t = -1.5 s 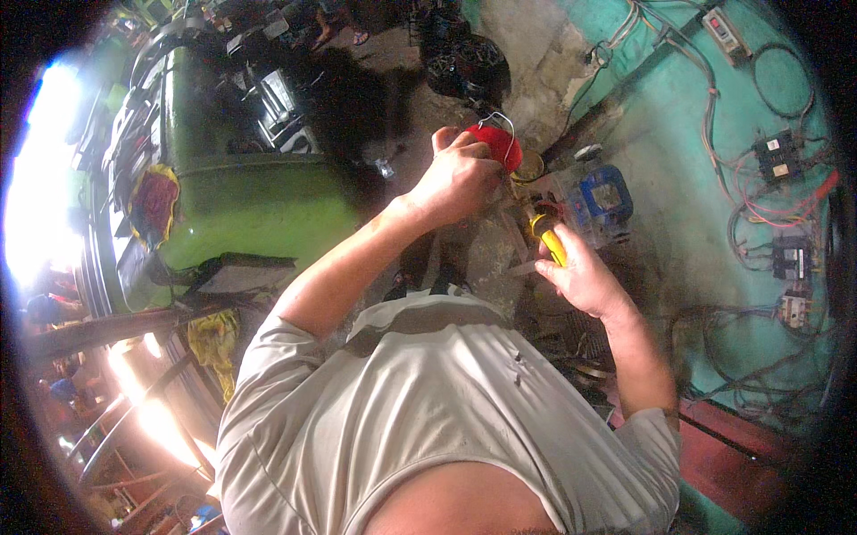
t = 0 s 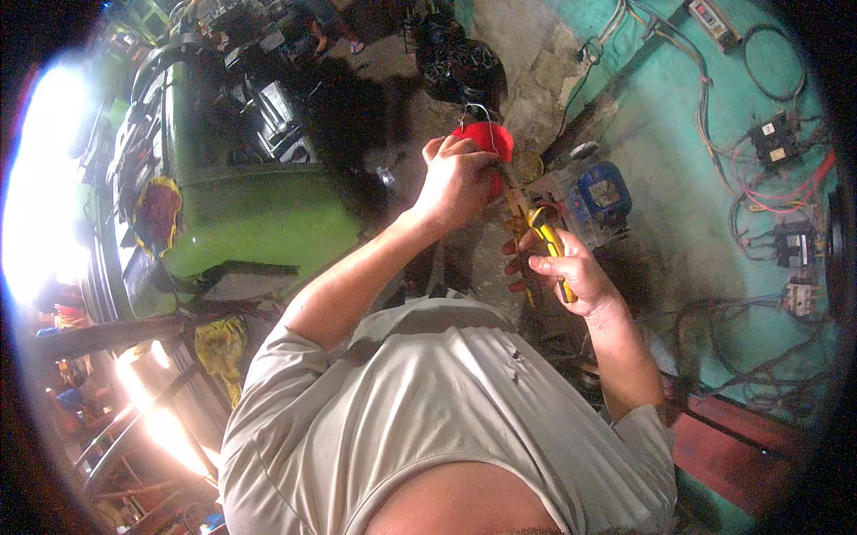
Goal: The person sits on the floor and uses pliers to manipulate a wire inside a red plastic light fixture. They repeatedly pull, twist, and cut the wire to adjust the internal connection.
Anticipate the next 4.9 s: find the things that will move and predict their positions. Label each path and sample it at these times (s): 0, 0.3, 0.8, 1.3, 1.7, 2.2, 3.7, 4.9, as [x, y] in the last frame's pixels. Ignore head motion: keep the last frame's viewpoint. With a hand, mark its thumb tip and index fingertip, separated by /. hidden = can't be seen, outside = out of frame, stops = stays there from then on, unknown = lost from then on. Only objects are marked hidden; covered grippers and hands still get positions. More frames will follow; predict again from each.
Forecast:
red plastic fixture with wire loop: [489, 151] [488, 152] [488, 159] [491, 166] [489, 174] [490, 168] [515, 176] [513, 169]
yellow-handled pliers: [533, 226] [531, 227] [530, 234] [530, 232] [526, 230] [528, 223] [554, 199] [539, 248]
left hand: [494, 178]/[495, 160] [491, 185]/[496, 164] [485, 196]/[490, 180] [478, 200]/[491, 180] [468, 192]/[487, 178] [484, 171]/[483, 170] [498, 153]/[505, 157] [493, 187]/[502, 181]
right hand: [533, 261]/[525, 244] [533, 265]/[523, 246] [528, 274]/[518, 247] [523, 271]/[530, 245] [522, 267]/[527, 231] [532, 252]/[542, 219] [539, 204]/[544, 187] [552, 277]/[532, 259]

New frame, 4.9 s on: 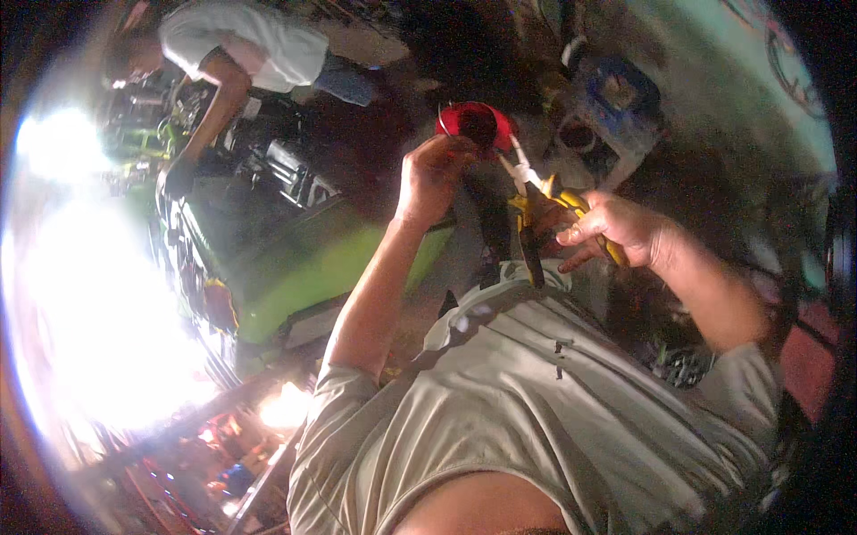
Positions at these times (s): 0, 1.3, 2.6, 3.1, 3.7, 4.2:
red plastic fixture with wire loop: [475, 128] [411, 150] [368, 165] [368, 163] [373, 161] [367, 175]
yellow-handled pliers: [542, 203] [506, 178] [428, 206] [420, 210] [412, 206] [402, 219]
left hand: [465, 158]/[470, 147] [431, 174]/[423, 156] [374, 201]/[369, 192] [377, 203]/[371, 192] [380, 199]/[376, 186] [374, 214]/[364, 204]
right hand: [565, 234]/[543, 216] [559, 207]/[497, 166] [459, 223]/[426, 226] [444, 223]/[421, 225] [438, 204]/[416, 216] [420, 219]/[409, 229]

